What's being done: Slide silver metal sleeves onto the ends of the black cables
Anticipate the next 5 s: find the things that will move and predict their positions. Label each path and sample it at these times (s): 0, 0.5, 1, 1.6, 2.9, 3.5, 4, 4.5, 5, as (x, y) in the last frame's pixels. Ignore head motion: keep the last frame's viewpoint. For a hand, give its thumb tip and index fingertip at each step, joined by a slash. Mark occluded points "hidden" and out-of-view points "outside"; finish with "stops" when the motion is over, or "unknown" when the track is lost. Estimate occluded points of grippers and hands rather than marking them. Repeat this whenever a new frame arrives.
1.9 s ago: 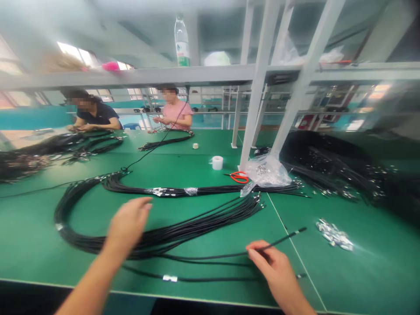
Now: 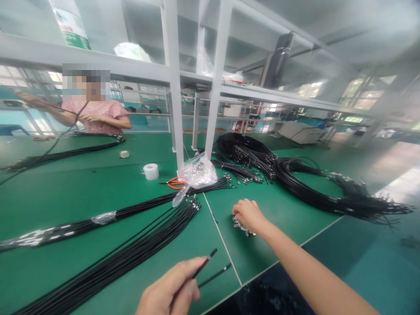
black cable: hidden hidden (193, 269) (206, 271) (196, 279) (201, 271) (192, 259) (207, 263) (208, 272)
silver metal sleeve: hidden hidden (232, 217) (223, 249) (208, 274) hidden hidden hidden hidden
silver metal sleeve: hidden hidden hidden hidden hidden hidden hidden (226, 238) (224, 247)
right hand: (235, 213)/(236, 215) (236, 216)/(235, 217) (234, 215)/(232, 215) (225, 248)/(224, 245) (208, 273)/(211, 268) (216, 254)/(218, 266) (231, 214)/(233, 216) (227, 234)/(225, 234) (226, 245)/(226, 243)

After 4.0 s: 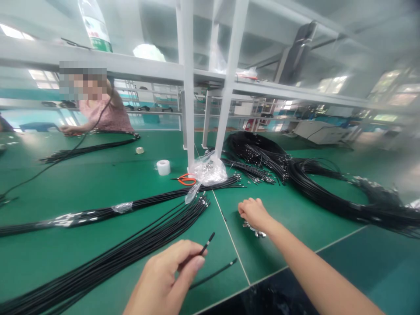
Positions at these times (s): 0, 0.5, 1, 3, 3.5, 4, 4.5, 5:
black cable: (203, 249) (217, 256) (218, 264) outside outside outside hidden hidden
black cable: hidden hidden hidden hidden hidden (157, 233) (218, 247) (224, 258)
silver metal sleeve: hidden (235, 235) (232, 243) hidden hidden hidden hidden hidden
left hand: (203, 257)/(207, 261) (213, 259)/(222, 260) (210, 266)/(219, 271) (105, 300)/(108, 295) (124, 253)/(128, 257) (150, 245)/(148, 239) (210, 264)/(220, 246) (213, 265)/(227, 257)
right hand: (239, 212)/(242, 214) (237, 230)/(234, 231) (235, 242)/(235, 239) (225, 257)/(224, 246) (202, 276)/(197, 275) (250, 222)/(245, 226) (239, 225)/(237, 230) (244, 237)/(241, 241)

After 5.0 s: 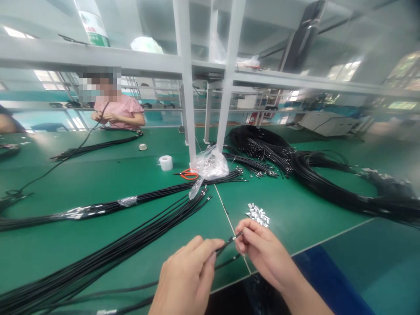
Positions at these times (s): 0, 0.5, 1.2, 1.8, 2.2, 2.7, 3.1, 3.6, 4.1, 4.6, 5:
black cable: (223, 247) (218, 251) (216, 255) (202, 214) (211, 225) (228, 245) (221, 254) (222, 257) (218, 262) hidden hidden
black cable: hidden hidden hidden hidden hidden hidden hidden hidden hidden (184, 215) (224, 237)
silver metal sleeve: (240, 234) (224, 251) hidden hidden hidden hidden hidden hidden hidden hidden hidden
silver metal sleeve: hidden hidden hidden hidden hidden (237, 238) (225, 255) hidden hidden hidden hidden
left hand: (212, 253)/(226, 246) (212, 253)/(218, 261) (200, 259)/(201, 246) (206, 222)/(209, 227) (209, 236)/(217, 216) (220, 257)/(233, 245) (219, 261)/(224, 249) (206, 274)/(203, 270) (158, 230)/(159, 232) (182, 224)/(182, 220) (213, 250)/(227, 237)
right hand: (244, 228)/(241, 232) (224, 248)/(223, 248) (227, 242)/(221, 233) (244, 210)/(247, 211) (247, 208)/(244, 211) (239, 235)/(235, 236) (224, 253)/(227, 254) (232, 248)/(236, 256) (252, 224)/(250, 223) (252, 215)/(250, 216) (253, 211)/(252, 213)

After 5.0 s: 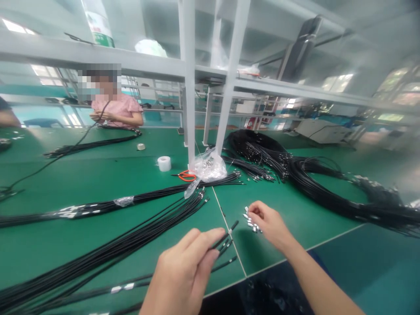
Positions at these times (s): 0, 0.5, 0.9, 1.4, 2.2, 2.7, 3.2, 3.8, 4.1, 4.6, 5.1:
black cable: (223, 238) (225, 251) (223, 256) (216, 255) (208, 258) (215, 247) (222, 247) (221, 255) (212, 259) (208, 272) (214, 263)
silver metal sleeve: (247, 209) (237, 241) (235, 245) (224, 249) (175, 264) hidden hidden hidden hidden hidden hidden
silver metal sleeve: hidden hidden hidden hidden hidden hidden (240, 230) (230, 249) (218, 258) (211, 270) hidden
left hand: (212, 251)/(226, 238) (210, 261)/(228, 256) (210, 264)/(227, 260) (208, 255)/(215, 261) (184, 271)/(188, 262) (212, 251)/(214, 259) (218, 248)/(228, 246) (214, 259)/(224, 260) (215, 262)/(222, 253) (205, 281)/(206, 275) (201, 266)/(199, 270)
right hand: (250, 214)/(249, 216) (241, 239)/(240, 239) (236, 243)/(236, 245) (227, 248)/(227, 250) (224, 243)/(224, 255) (254, 223)/(251, 225) (241, 227)/(238, 224) (227, 250)/(228, 244) (216, 258)/(218, 254) (223, 256)/(225, 256) (231, 246)/(230, 248)

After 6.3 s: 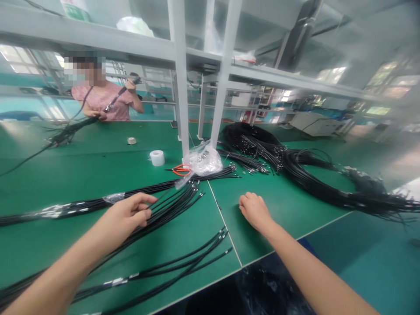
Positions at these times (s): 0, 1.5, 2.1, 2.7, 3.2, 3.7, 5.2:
black cable: (161, 202) (214, 246) (211, 249) (211, 245) (218, 247) (211, 239) (211, 249)
silver metal sleeve: hidden (226, 239) (219, 244) hidden hidden hidden hidden
silver metal sleeve: hidden hidden hidden hidden hidden (236, 209) (217, 246)
left hand: (153, 210)/(156, 203) (202, 255)/(215, 244) (210, 251)/(215, 242) (205, 255)/(210, 262) (206, 256)/(214, 261) (206, 247)/(215, 248) (207, 251)/(215, 230)
right hand: (243, 205)/(240, 208) (228, 240)/(229, 239) (223, 235)/(222, 240) (220, 236)/(215, 230) (241, 202)/(242, 205) (235, 206)/(230, 203) (218, 248)/(217, 244)

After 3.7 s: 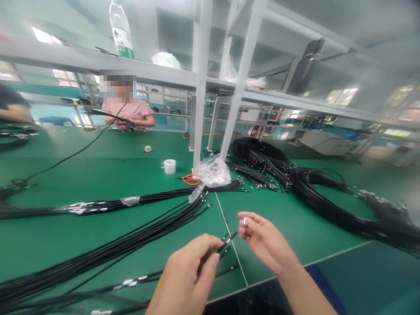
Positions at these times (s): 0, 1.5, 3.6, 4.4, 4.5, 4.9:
black cable: (222, 246) (221, 256) hidden hidden hidden hidden
black cable: hidden hidden (150, 235) (198, 240) (207, 241) (224, 249)
silver metal sleeve: (245, 221) (227, 254) hidden hidden hidden hidden
left hand: (218, 253)/(225, 255) (217, 258)/(225, 240) (136, 260)/(143, 253) unknown
right hand: (244, 218)/(240, 215) (228, 256)/(227, 252) unknown

